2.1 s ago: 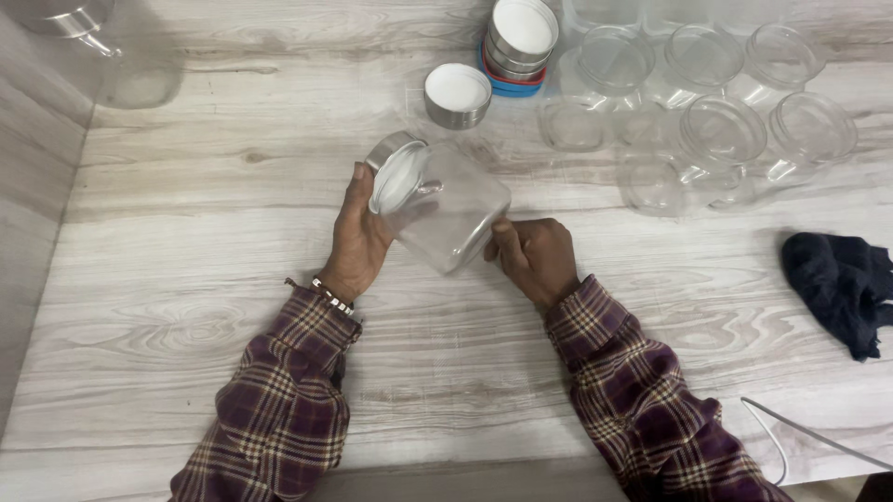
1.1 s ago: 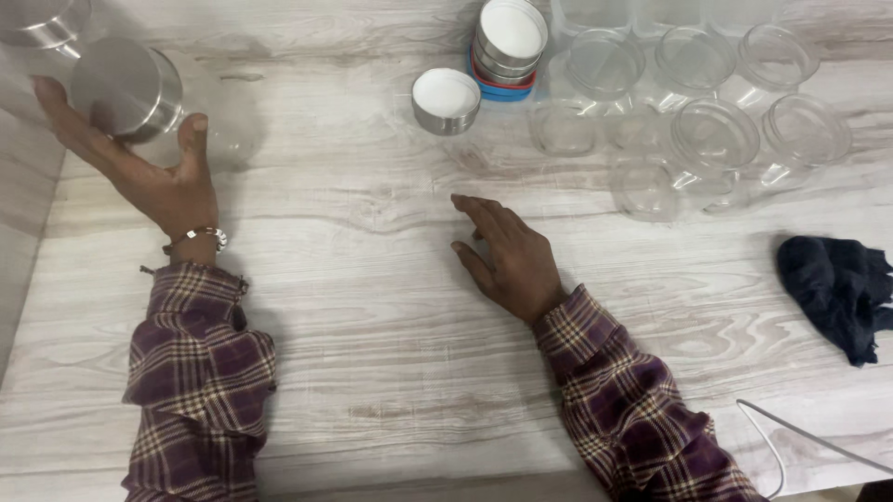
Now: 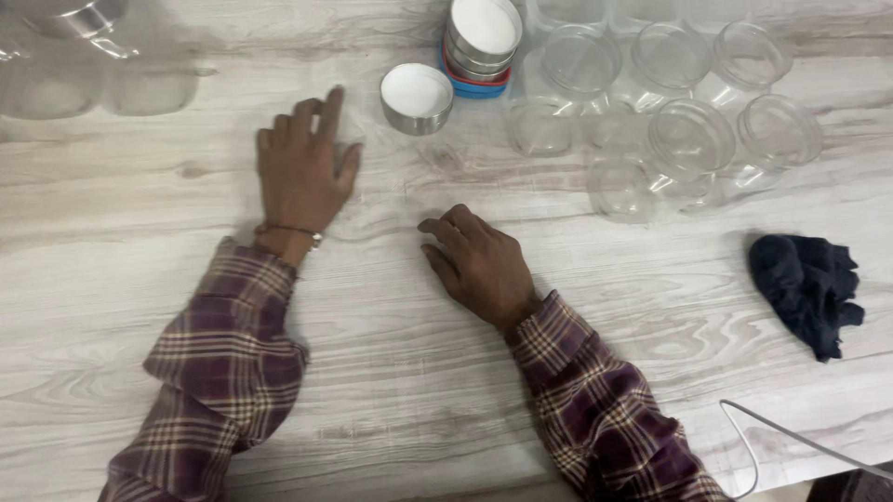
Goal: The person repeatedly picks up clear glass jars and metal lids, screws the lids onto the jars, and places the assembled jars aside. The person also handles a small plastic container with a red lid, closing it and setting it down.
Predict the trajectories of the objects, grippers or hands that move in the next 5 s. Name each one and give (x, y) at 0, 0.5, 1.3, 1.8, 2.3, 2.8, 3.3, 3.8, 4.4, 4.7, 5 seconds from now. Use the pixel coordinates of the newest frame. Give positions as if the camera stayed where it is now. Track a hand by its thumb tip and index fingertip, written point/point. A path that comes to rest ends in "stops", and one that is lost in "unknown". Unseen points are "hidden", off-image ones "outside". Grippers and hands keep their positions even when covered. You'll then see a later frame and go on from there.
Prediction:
clear square jar: (660, 163) (660, 163) (653, 162) (474, 196) (455, 186) (442, 199) (438, 214) (459, 247) (418, 220) (423, 211) (427, 217)
round steel lid: (416, 93) (418, 95) (412, 187) (354, 191) (381, 203) (376, 197) (377, 198) (395, 209) (365, 196) (362, 195) (370, 204)
left hand: (355, 148)/(333, 93) (415, 140)/(409, 121) (394, 204)/(385, 173) (306, 161)/(343, 128) (357, 185)/(374, 151) (367, 190)/(370, 144) (394, 218)/(378, 137) (407, 241)/(410, 160) (334, 175)/(382, 146) (322, 175)/(374, 139) (338, 177)/(382, 151)
right hand: (424, 251)/(424, 226) (425, 244)/(425, 228) (589, 175)/(720, 185) (440, 237)/(529, 165) (451, 235)/(440, 188) (429, 257)/(436, 204) (425, 260)/(468, 188) (545, 199)/(484, 214) (473, 239)/(482, 185) (481, 215)/(480, 219) (481, 231)/(488, 178)

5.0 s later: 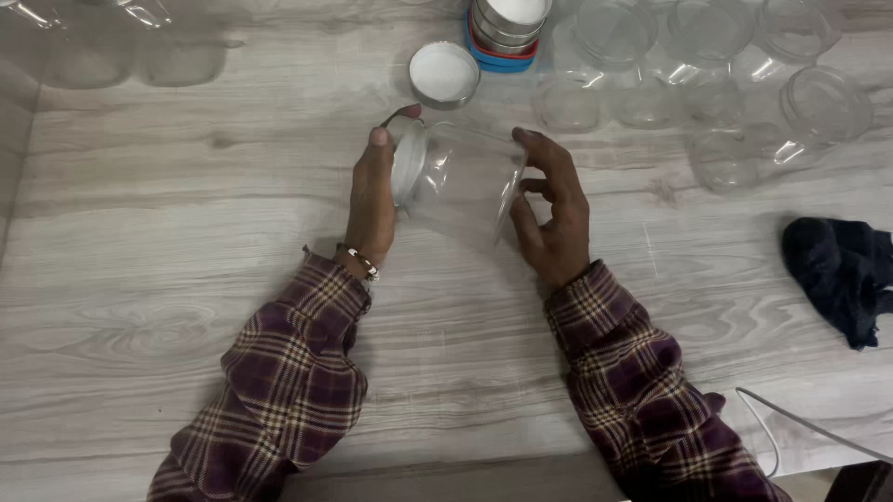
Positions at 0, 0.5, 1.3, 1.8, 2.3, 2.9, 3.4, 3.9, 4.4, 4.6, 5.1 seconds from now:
clear square jar: (460, 179) (457, 178) (446, 186) (441, 187) (458, 176) (457, 179) (444, 171) (423, 163) (95, 153) (40, 99) outside
round steel lid: (405, 163) (402, 160) (395, 161) (393, 165) (400, 166) (402, 168) (379, 140) (348, 163) (50, 128) outside outside
left hand: (376, 132)/(416, 111) (366, 129)/(414, 114) (355, 132)/(409, 112) (356, 134)/(404, 115) (393, 156)/(398, 109) (389, 170)/(399, 114) (391, 156)/(341, 89) (415, 196)/(289, 120) (137, 146)/(18, 107) (116, 132)/outside (104, 143)/outside
right hand: (513, 196)/(524, 139) (518, 184)/(539, 138) (491, 201)/(505, 165) (487, 209)/(500, 145) (505, 191)/(512, 125) (513, 167)/(507, 145) (516, 167)/(493, 147) (473, 203)/(484, 140) (457, 220)/(452, 194) (458, 223)/(451, 201) (455, 221)/(449, 201)

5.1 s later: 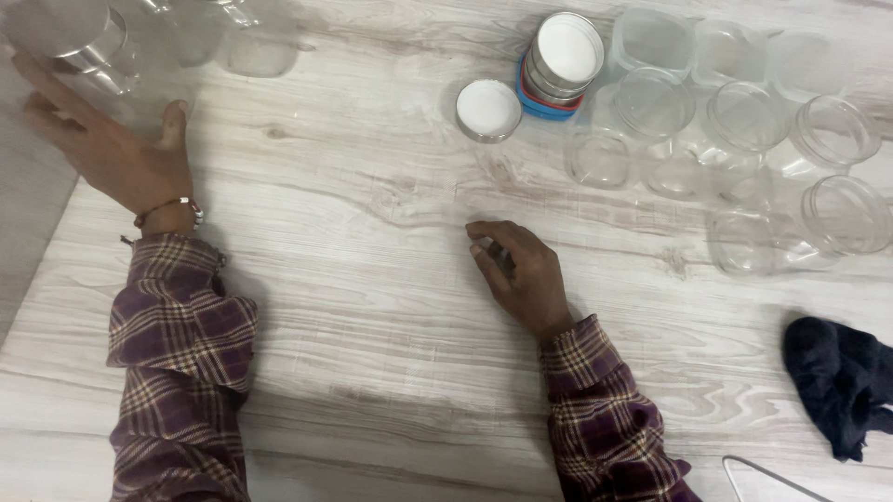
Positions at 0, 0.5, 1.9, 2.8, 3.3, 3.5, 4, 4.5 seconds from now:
clear square jar: (114, 77) (211, 146) stops
clear square jar: (795, 230) (795, 230) (795, 230) (486, 288) (576, 214) (555, 224) (529, 236) (536, 239)
round steel lid: (488, 110) (488, 110) (474, 166) (450, 178) (437, 192) (444, 205) (454, 213) (463, 217)
left hand: (186, 123)/(31, 82) (274, 140)/(199, 79) (484, 229)/(462, 190) (469, 205)/(437, 195) (392, 159)/(414, 166) (404, 171)/(432, 177) (447, 196)/(461, 157) (485, 273)/(475, 168)
right hand: (474, 249)/(472, 230) (473, 241)/(473, 225) (875, 306)/(830, 270) (455, 338)/(539, 213) (521, 253)/(637, 191) (510, 257)/(604, 196) (530, 252)/(517, 215) (516, 259)/(534, 210)

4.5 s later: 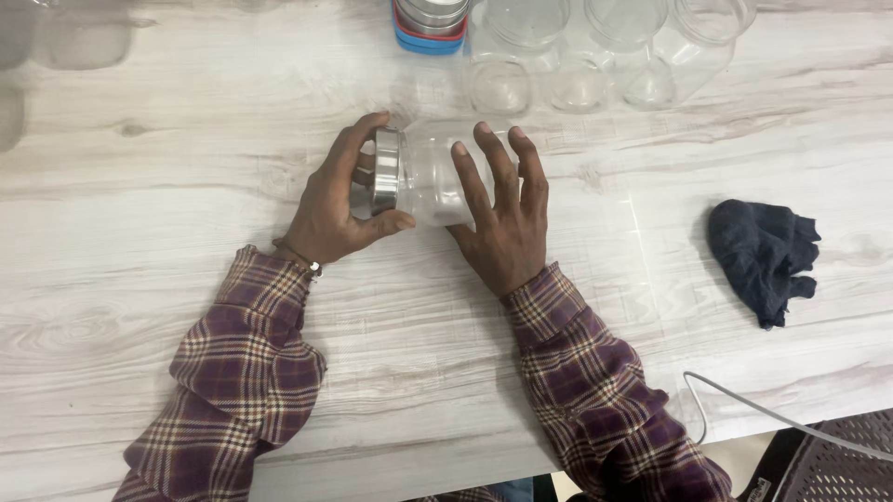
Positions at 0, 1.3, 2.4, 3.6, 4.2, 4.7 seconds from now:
clear square jar: (449, 173) (434, 189) (405, 174) (417, 171) (393, 139) (381, 101)
round steel lid: (378, 172) (365, 162) (345, 152) (352, 152) (324, 136) (357, 165)
left hand: (415, 228)/(382, 117) (359, 181)/(373, 120) (322, 155)/(355, 123) (348, 173)/(356, 114) (367, 194)/(271, 91) (410, 180)/(370, 105)
right hand: (446, 209)/(451, 151) (507, 176)/(492, 135) (467, 185)/(468, 187) (464, 198)/(471, 150) (431, 221)/(452, 145) (420, 232)/(418, 182)

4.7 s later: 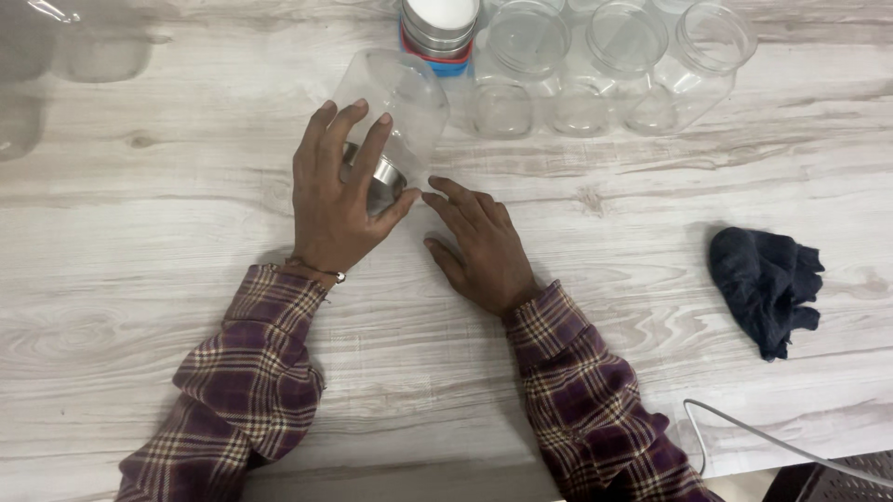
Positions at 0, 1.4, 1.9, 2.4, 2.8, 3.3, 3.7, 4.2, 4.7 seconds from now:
clear square jar: (393, 119) (190, 107) (63, 107) (52, 109) (43, 105) (48, 103) (65, 98) stops
round steel lid: (368, 179) (145, 61) outside outside outside outside outside stops
left hand: (419, 194)/(383, 122) (208, 147)/(118, 91) (129, 149)/outside (29, 162)/outside (90, 149)/outside (95, 153)/outside (349, 150)/(313, 91) (448, 117)/(441, 49) (414, 74)/(413, 10)
right hand: (428, 245)/(427, 196) (427, 243)/(421, 215) (428, 244)/(422, 219) (430, 244)/(423, 218) (427, 244)/(421, 219) (426, 243)/(420, 217) (494, 174)/(500, 153) (543, 148)/(559, 117) (551, 135)/(592, 109)

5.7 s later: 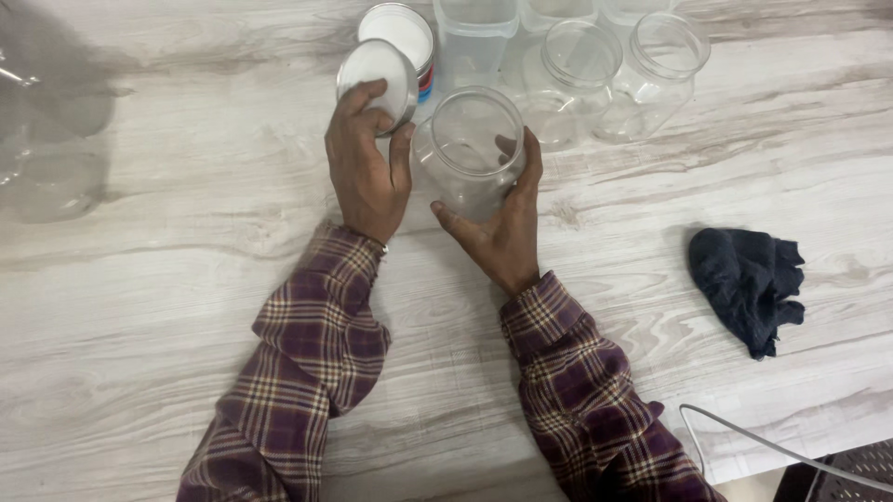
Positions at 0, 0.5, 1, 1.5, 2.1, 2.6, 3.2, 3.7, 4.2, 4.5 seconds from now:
clear square jar: (472, 153) (472, 163) (447, 182) (448, 174) (440, 175) (432, 186) (415, 204) (423, 192) (432, 190) (428, 185)
round steel lid: (377, 86) (382, 175) (384, 195) (373, 181) (371, 183) (374, 186) (367, 188) (364, 179) stops
left hand: (410, 127)/(388, 118) (326, 162)/(353, 144) (351, 161)/(379, 158) (398, 186)/(368, 125) (369, 162)/(365, 124) (351, 154)/(377, 128) (333, 144)/(382, 137) (355, 157)/(380, 128) (362, 168)/(380, 137) (361, 167)/(376, 133)
right hand: (437, 208)/(533, 128) (455, 214)/(519, 139) (464, 220)/(430, 178) (464, 216)/(434, 176) (459, 208)/(412, 192) (415, 262)/(498, 160) (405, 266)/(452, 190) (413, 261)/(484, 144) (437, 220)/(494, 142) (430, 223)/(490, 135)

